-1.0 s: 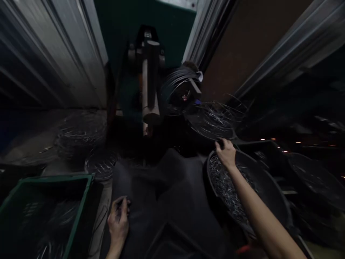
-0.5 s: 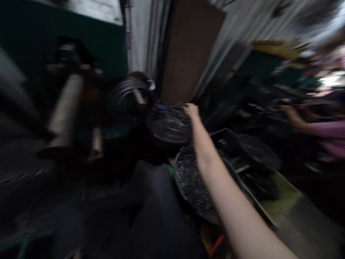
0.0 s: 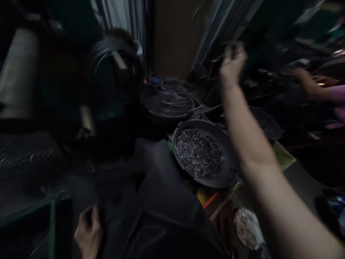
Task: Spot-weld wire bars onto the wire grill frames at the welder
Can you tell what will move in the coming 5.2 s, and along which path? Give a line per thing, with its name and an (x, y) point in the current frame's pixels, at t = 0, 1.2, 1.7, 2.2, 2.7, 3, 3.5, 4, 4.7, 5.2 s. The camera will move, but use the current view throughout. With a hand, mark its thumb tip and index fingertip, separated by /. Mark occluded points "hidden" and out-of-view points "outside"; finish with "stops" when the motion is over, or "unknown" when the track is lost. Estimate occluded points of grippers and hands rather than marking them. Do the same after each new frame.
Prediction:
round wire grill frame: (218, 72) (108, 201) (20, 201) (65, 202) (87, 188) (84, 190) (72, 191) (71, 184) (72, 188) (55, 190)
left hand: (94, 213)/(91, 213) (86, 223)/(65, 202) (22, 225)/(49, 188) (66, 191)/(80, 173) (65, 191)/(80, 174) (66, 192)/(78, 178) (49, 190)/(59, 184) (46, 185)/(58, 178) (52, 186)/(60, 181) (27, 192)/(39, 186)
right hand: (227, 53)/(221, 52) (136, 178)/(134, 178) (61, 183)/outside (104, 224)/(76, 232) (92, 148)/(97, 142) (84, 148)/(94, 143) (78, 145)/(88, 141) (78, 141)/(89, 137) (101, 151)/(101, 142) (77, 147)/(88, 141)

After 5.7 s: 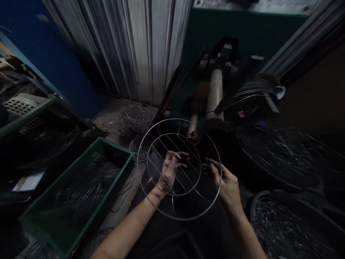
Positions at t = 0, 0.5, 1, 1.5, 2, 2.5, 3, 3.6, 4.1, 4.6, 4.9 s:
round wire grill frame: (178, 167) (191, 167) (179, 157) (178, 156) (178, 151) (177, 150) (180, 158) (176, 155) (175, 152) (177, 149) (177, 146)
left hand: (175, 154)/(178, 156) (196, 156)/(189, 146) (186, 152)/(178, 144) (185, 148)/(178, 141) (185, 145)/(178, 138) (187, 148)/(179, 139) (186, 151)/(176, 144) (181, 148)/(171, 143) (180, 145)/(170, 140) (181, 141)/(170, 137) (182, 140)/(172, 136)
right hand: (212, 163)/(208, 158) (216, 149)/(212, 144) (203, 138)/(205, 140) (204, 135)/(207, 138) (204, 132)/(207, 134) (203, 132)/(206, 134) (217, 157)/(214, 147) (207, 140)/(210, 143) (205, 139)/(209, 142) (204, 134)/(208, 137) (204, 133)/(205, 133)

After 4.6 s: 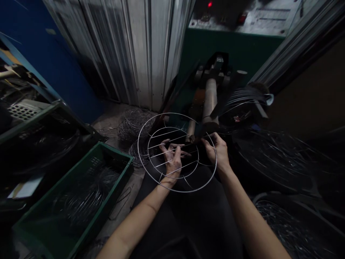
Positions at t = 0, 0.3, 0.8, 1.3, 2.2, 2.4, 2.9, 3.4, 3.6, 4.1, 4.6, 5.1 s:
round wire grill frame: (176, 153) (177, 150) (179, 151) (180, 160) (177, 154) (176, 152) (177, 158) (177, 149) (177, 149) (178, 150) (173, 153) (177, 166)
left hand: (180, 145)/(170, 141) (181, 144)/(171, 140) (175, 145)/(182, 144) (185, 151)/(189, 147) (183, 145)/(186, 141) (183, 146)/(186, 141) (180, 146)/(180, 140) (177, 139)/(178, 135) (178, 138)/(177, 134) (182, 140)/(183, 140) (172, 138)/(173, 142) (175, 149)/(175, 152)
right hand: (202, 138)/(205, 141) (201, 137)/(202, 137) (211, 167)/(209, 158) (205, 145)/(208, 146) (201, 137)/(205, 140) (206, 140)/(206, 140) (206, 147)/(207, 148) (203, 139)/(206, 142) (202, 138)/(205, 141) (213, 167)/(213, 158) (204, 148)/(204, 148) (206, 159)/(207, 157)

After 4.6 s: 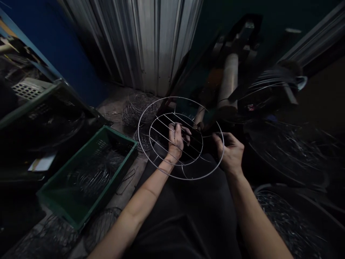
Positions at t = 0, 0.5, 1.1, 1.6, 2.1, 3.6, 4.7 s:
round wire grill frame: (180, 139) (183, 152) (194, 178) (201, 179) (196, 180) (200, 183) (200, 183)
left hand: (180, 123)/(180, 127) (182, 134)/(182, 138) (190, 180)/(191, 178) (191, 188)/(193, 187) (187, 186)/(193, 187) (214, 232)/(218, 230) (304, 250)/(309, 238)
right hand: (213, 135)/(213, 135) (214, 147)/(215, 145) (282, 241)/(275, 237) outside outside outside (298, 102)/(295, 95)

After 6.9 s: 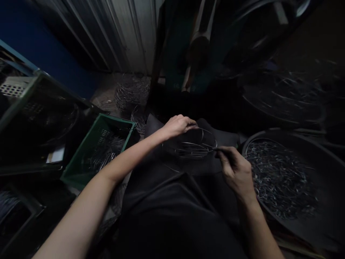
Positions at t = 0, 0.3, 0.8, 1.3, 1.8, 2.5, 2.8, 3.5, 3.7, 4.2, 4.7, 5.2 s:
round wire grill frame: (190, 145) (201, 127) (187, 144) (187, 130) (182, 107) (187, 126) (187, 125) (188, 112) (185, 107) (184, 103) (185, 101) (184, 100)
thin wire ring: (189, 147) (203, 125) (189, 136) (189, 122) (181, 96) (186, 116) (187, 112) (188, 97) (186, 93) (185, 91) stops
left hand: (199, 127)/(197, 127) (206, 110)/(200, 116) (191, 128)/(189, 132) (188, 116)/(187, 120) (181, 89)/(178, 97) (189, 110)/(189, 114) (185, 111)/(184, 115) (181, 94)/(181, 96) (179, 91)/(179, 94) (179, 89)/(181, 88) stops
right hand: (221, 152)/(217, 150) (242, 143)/(236, 138) (217, 145)/(209, 139) (208, 124)/(203, 121) (203, 96)/(198, 94) (202, 116)/(199, 114) (200, 114)/(198, 112) (206, 98)/(202, 93) (202, 95)/(200, 92) (201, 90)/(201, 89) stops

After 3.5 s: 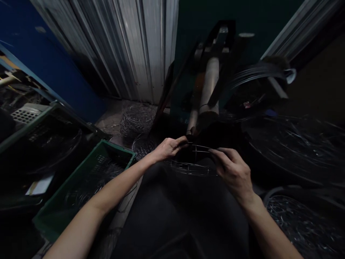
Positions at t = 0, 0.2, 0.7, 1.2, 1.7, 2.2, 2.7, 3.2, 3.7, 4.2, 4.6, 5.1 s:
round wire grill frame: (194, 162) (191, 154) (189, 149) (189, 146) (189, 145) (188, 146) (191, 146) (192, 169) (190, 165) (187, 151) (186, 147) (194, 145)
thin wire ring: (195, 150) (192, 144) (191, 140) (191, 138) (190, 137) (189, 137) (193, 137) (193, 159) (190, 157) (188, 142) (187, 138) (197, 139)
left hand: (187, 146)/(187, 145) (186, 142)/(184, 142) (185, 138)/(186, 135) (186, 136)/(187, 134) (185, 136)/(187, 132) (187, 135)/(187, 132) (186, 134)/(185, 132) (181, 151)/(182, 145) (189, 159)/(189, 153) (187, 143)/(188, 137) (187, 138)/(187, 133) (187, 139)/(187, 132)
right hand: (215, 157)/(211, 151) (210, 150)/(207, 146) (208, 143)/(208, 141) (209, 141)/(209, 139) (209, 141)/(208, 139) (208, 140)/(208, 139) (213, 141)/(212, 138) (214, 169)/(212, 167) (204, 160)/(202, 156) (200, 143)/(199, 138) (199, 137)/(199, 134) (217, 143)/(219, 141)

